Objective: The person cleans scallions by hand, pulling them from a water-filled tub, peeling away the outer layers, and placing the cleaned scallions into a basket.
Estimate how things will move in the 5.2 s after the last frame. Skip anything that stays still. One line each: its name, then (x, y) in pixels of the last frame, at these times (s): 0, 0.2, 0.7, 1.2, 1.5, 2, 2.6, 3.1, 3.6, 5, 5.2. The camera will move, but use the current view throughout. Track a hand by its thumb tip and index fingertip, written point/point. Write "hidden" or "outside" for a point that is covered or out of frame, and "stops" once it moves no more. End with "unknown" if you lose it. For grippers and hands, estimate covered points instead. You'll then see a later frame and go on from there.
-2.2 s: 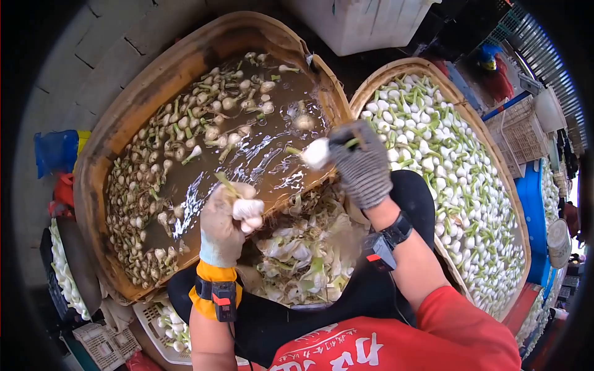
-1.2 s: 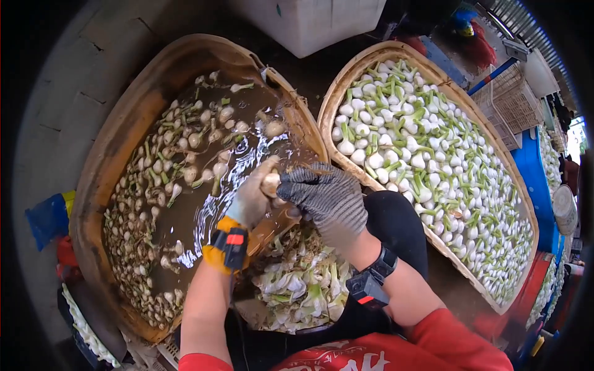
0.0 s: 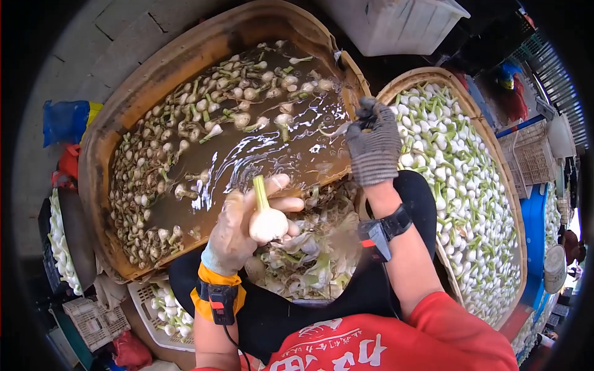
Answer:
white scallion bulb with green stem: (267, 223) (270, 221) (278, 217) (280, 227) (275, 249) (283, 260) (283, 271) (464, 135) hidden hidden hidden
white scallion bulb with green stem: (183, 191) (183, 191) (183, 191) (183, 191) (183, 191) (183, 191) (183, 191) (183, 191) (183, 191) (260, 290) (253, 288)
left hand: (248, 195)/(287, 183) (261, 196)/(283, 191) (276, 210)/(279, 193) (259, 208)/(265, 197) (258, 239)/(263, 230) (252, 267)/(253, 256) (277, 278)/(265, 251) (236, 247)/(249, 236) (202, 187)/(204, 162) (236, 281)/(278, 266) (237, 276)/(268, 267)
right hand: (346, 127)/(349, 106) (298, 177)/(294, 163) (267, 204)/(273, 189) (266, 202)/(273, 188) (268, 221)/(267, 221) (255, 285)/(267, 249) (286, 258)/(281, 237) (438, 148)/(465, 131) (290, 194)/(289, 177) (324, 139)/(332, 118) (302, 210)/(305, 189)

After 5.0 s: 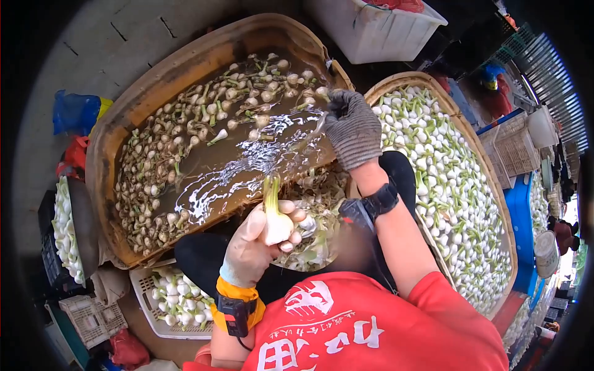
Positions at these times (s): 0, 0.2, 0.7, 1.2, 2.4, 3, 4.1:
white scallion bulb with green stem: (277, 224) (270, 224) (289, 231) hidden hidden hidden hidden
white scallion bulb with green stem: hidden hidden hidden hidden (263, 183) (262, 197) (281, 224)
left hand: (261, 211)/(291, 206) (261, 210)/(282, 209) (269, 206)/(279, 207) (254, 192)/(250, 181) (246, 163)/(250, 154) (259, 197)/(267, 191) (282, 215)/(286, 212)
right hand: (322, 120)/(327, 106) (306, 175)/(307, 160) (279, 211)/(288, 199) (342, 150)/(344, 139) (275, 177)/(273, 165) (276, 210)/(274, 199) (281, 203)/(278, 197)

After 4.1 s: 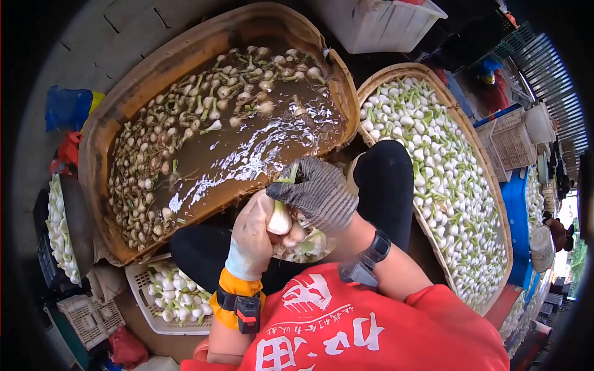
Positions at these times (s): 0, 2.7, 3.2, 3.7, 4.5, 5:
white scallion bulb with green stem: hidden hidden (233, 181) (266, 177) (276, 197) (272, 223)
left hand: (281, 207)/(285, 203) (149, 211)/(151, 212) (231, 157)/(241, 169) (245, 153)/(264, 161) (257, 179)/(268, 165) (259, 206)/(268, 188)
right hand: (279, 194)/(276, 187) (270, 202)/(271, 192) (271, 180)/(270, 171) (307, 160)/(300, 147) (289, 204)/(282, 192) (303, 140)/(303, 130)

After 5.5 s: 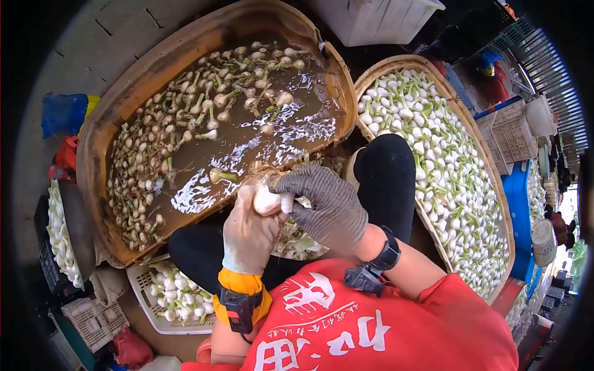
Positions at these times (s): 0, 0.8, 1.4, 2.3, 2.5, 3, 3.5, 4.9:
white scallion bulb with green stem: (267, 199) (269, 220) (286, 221) (368, 112) (411, 78) hidden hidden hidden
white scallion bulb with green stem: (219, 175) (219, 175) (219, 175) (219, 175) (219, 175) (248, 135) (253, 96) (233, 280)
left hand: (241, 188)/(268, 187) (248, 212)/(276, 190) (289, 223)/(279, 199) (241, 202)/(244, 193) (248, 191)/(247, 185) (250, 156)/(254, 154) (225, 158)/(263, 159) (255, 217)/(273, 202)
right hand: (290, 208)/(283, 183) (308, 111)/(307, 97) (273, 196)/(293, 184) (377, 107)/(379, 99) (423, 85)/(426, 80) (314, 181)/(316, 178) (273, 164)/(267, 148) (293, 158)/(295, 145)

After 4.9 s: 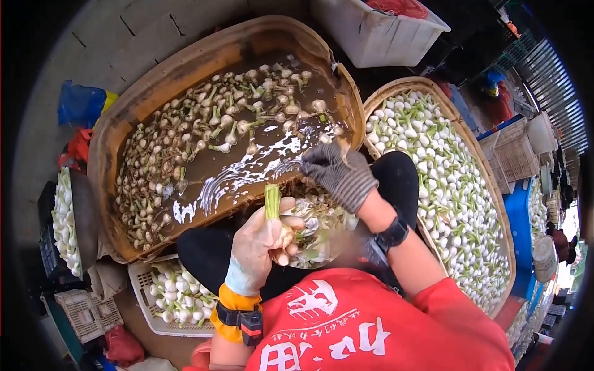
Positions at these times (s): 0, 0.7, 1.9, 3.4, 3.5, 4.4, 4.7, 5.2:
white scallion bulb with green stem: (276, 228) (336, 158) hidden hidden hidden hidden hidden hidden
white scallion bulb with green stem: hidden hidden (279, 175) (292, 221) (311, 190) hidden hidden hidden
white scallion bulb with green stem: hidden hidden hidden hidden hidden (238, 149) (256, 152) (281, 190)
left hand: (271, 214)/(287, 204) (235, 196)/(246, 194) (256, 164)/(284, 169) (282, 210)/(285, 209) (250, 196)/(264, 195) (229, 140)/(235, 140) (242, 143)/(260, 137) (265, 184)/(285, 185)
right hand: (308, 166)/(310, 155) (340, 161)/(355, 147) (296, 174)/(299, 166) (292, 205)/(301, 194) (328, 177)/(333, 170) (298, 190)/(301, 186) (294, 175)/(293, 164) (292, 206)/(285, 182)

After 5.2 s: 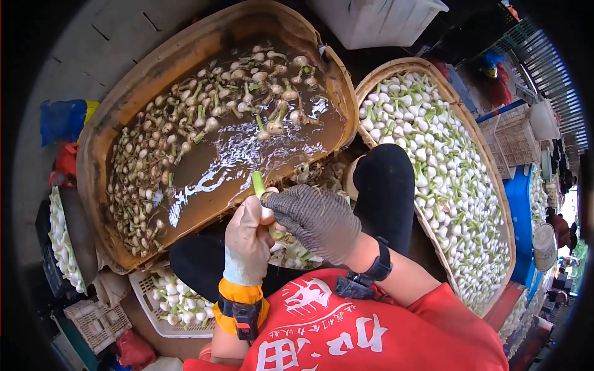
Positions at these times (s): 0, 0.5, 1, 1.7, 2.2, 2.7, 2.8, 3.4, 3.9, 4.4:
white scallion bulb with green stem: (265, 206) (247, 229) (286, 235) (222, 210) hidden hidden hidden hidden hidden hidden
white scallion bulb with green stem: hidden hidden (299, 143) (299, 143) (319, 137) (298, 137) (279, 140) (260, 229) (273, 250) (280, 265)
left hand: (248, 201)/(271, 197) (234, 223)/(261, 210) (280, 220)/(302, 226) (223, 219)/(216, 200) (144, 325)/(144, 322) (128, 289)/(127, 283) (125, 233)/(129, 222) (235, 211)/(261, 204) (247, 221)/(271, 214) (269, 234)/(296, 228)
right hand: (279, 223)/(268, 199) (354, 121)/(360, 105) (279, 213)/(296, 199) (271, 209)/(276, 184) (314, 128)/(320, 123) (298, 123)/(301, 125) (283, 119)/(280, 123) (273, 217)/(265, 191) (269, 234)/(258, 212) (291, 207)/(288, 196)

